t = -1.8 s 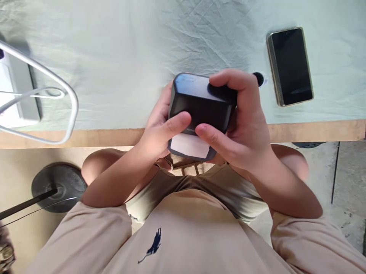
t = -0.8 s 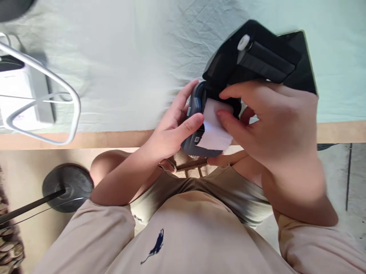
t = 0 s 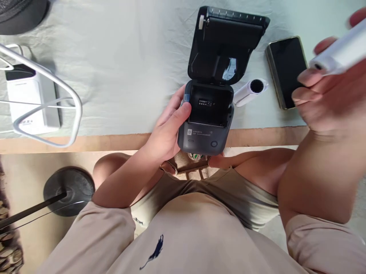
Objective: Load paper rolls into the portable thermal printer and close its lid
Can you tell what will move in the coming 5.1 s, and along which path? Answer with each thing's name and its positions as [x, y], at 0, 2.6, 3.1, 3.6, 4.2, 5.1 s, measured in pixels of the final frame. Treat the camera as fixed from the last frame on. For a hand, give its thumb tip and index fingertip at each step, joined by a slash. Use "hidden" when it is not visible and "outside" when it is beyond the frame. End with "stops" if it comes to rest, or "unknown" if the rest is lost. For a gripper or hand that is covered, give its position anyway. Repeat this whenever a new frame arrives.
white paper roll with narrow core: [342, 52] [273, 73] stops
white paper roll with wide black core: [249, 91] [209, 122] [208, 146] [207, 141] [211, 119] [231, 106]
left hand: [190, 96]/[198, 88] [207, 133]/[168, 78] [210, 121]/[189, 77] [178, 87]/[190, 78] [199, 105]/[188, 81] [194, 97]/[186, 75]

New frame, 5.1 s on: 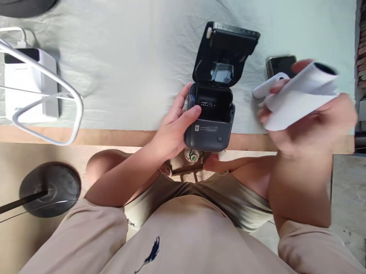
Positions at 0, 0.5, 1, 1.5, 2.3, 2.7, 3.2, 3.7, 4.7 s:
black portable thermal printer: [209, 114] [209, 112] [208, 113] [211, 113] [212, 119] [212, 120] [210, 118] [214, 121] [211, 128]
white paper roll with narrow core: [270, 85] [270, 85] [279, 80] [270, 82] [215, 104] [217, 107] [211, 116] [216, 127] [201, 153]
white paper roll with wide black core: [231, 112] [244, 105] [242, 111] stops
left hand: [202, 98]/[193, 78] [198, 98]/[192, 80] [200, 99]/[195, 79] [205, 103]/[191, 79] [216, 117]/[196, 83] [217, 117]/[197, 82] [213, 107]/[195, 81] [217, 139]/[192, 83] [212, 131]/[209, 106]

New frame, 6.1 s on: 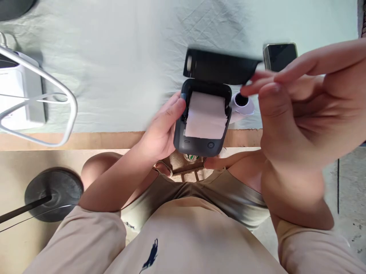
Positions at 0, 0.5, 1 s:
white paper roll with narrow core: [206, 113] [211, 126] [323, 46]
left hand: [187, 89]/[201, 94] [203, 117]/[203, 95] [192, 91]/[201, 98]
right hand: [266, 83]/[253, 94] [222, 123]/[210, 114] [302, 65]/[310, 35]

